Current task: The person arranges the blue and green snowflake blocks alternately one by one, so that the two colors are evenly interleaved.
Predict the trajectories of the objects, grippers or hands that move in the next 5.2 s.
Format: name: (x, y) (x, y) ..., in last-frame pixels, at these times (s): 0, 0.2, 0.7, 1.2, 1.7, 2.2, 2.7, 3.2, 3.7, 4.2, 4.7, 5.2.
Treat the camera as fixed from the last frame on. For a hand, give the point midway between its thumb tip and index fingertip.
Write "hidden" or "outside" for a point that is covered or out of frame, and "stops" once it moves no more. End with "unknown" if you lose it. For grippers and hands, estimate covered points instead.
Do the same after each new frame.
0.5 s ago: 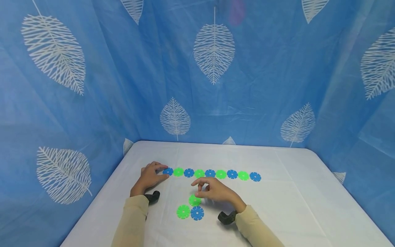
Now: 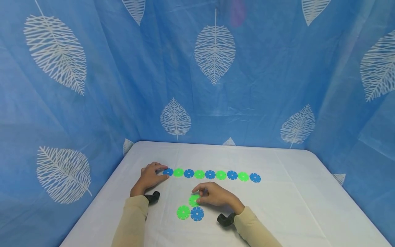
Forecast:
green snowflake block: (195, 200) (195, 201) (195, 201) (195, 201) (194, 200) (194, 200) (194, 200) (195, 197) (196, 190) (213, 178) (236, 159) (262, 158)
right hand: (196, 200) (196, 201) (197, 203) (196, 203) (196, 202) (195, 201) (196, 200) (197, 198) (199, 191) (216, 179) (241, 161) (267, 158)

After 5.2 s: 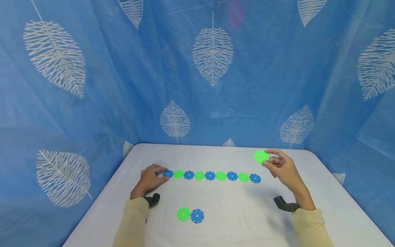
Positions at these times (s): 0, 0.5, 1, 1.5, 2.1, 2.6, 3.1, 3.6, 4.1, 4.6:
green snowflake block: (261, 157) (269, 161) (269, 170) (268, 175) (267, 177) stops
right hand: (267, 158) (274, 162) (273, 170) (272, 176) (272, 178) (271, 179) (271, 180) (270, 176) (261, 168) (254, 163)

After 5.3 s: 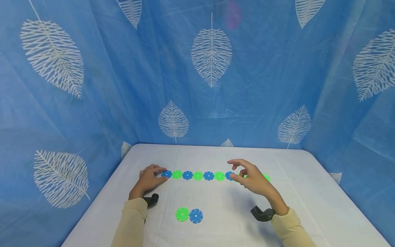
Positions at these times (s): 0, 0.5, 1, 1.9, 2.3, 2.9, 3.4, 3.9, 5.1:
right hand: (230, 171) (218, 182) (206, 197) (200, 212) (199, 215) (199, 217) (199, 217) (199, 217) (200, 212)

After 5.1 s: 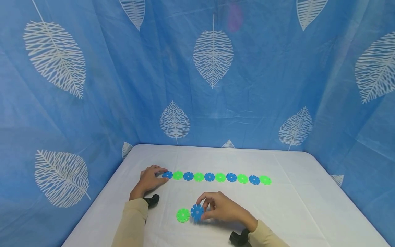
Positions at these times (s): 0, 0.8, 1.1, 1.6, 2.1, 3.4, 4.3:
blue snowflake block: (197, 212) (214, 186) (228, 173) (252, 160) (272, 158) (279, 175) (277, 178)
right hand: (200, 213) (217, 187) (233, 175) (258, 161) (277, 159) (282, 176) (282, 180)

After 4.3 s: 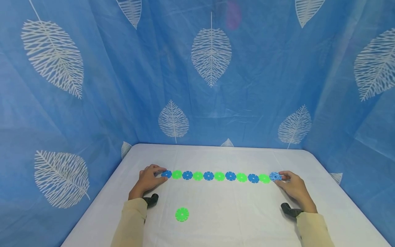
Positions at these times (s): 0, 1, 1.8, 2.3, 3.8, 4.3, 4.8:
right hand: (281, 178) (281, 176) (273, 170) (250, 157) (180, 196) (178, 207) (181, 213)

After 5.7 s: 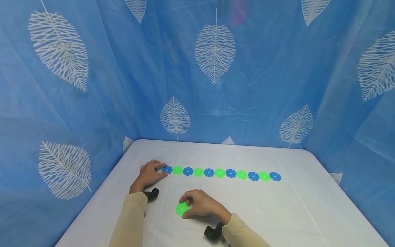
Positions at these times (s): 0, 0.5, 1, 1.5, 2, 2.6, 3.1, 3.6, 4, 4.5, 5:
green snowflake block: (182, 209) (182, 209) (181, 209) (181, 209) (182, 200) (206, 171) (247, 156) (289, 149) (300, 153) (293, 161) (291, 169)
right hand: (182, 212) (182, 212) (181, 212) (181, 212) (182, 202) (208, 173) (249, 157) (291, 150) (302, 153) (296, 161) (294, 170)

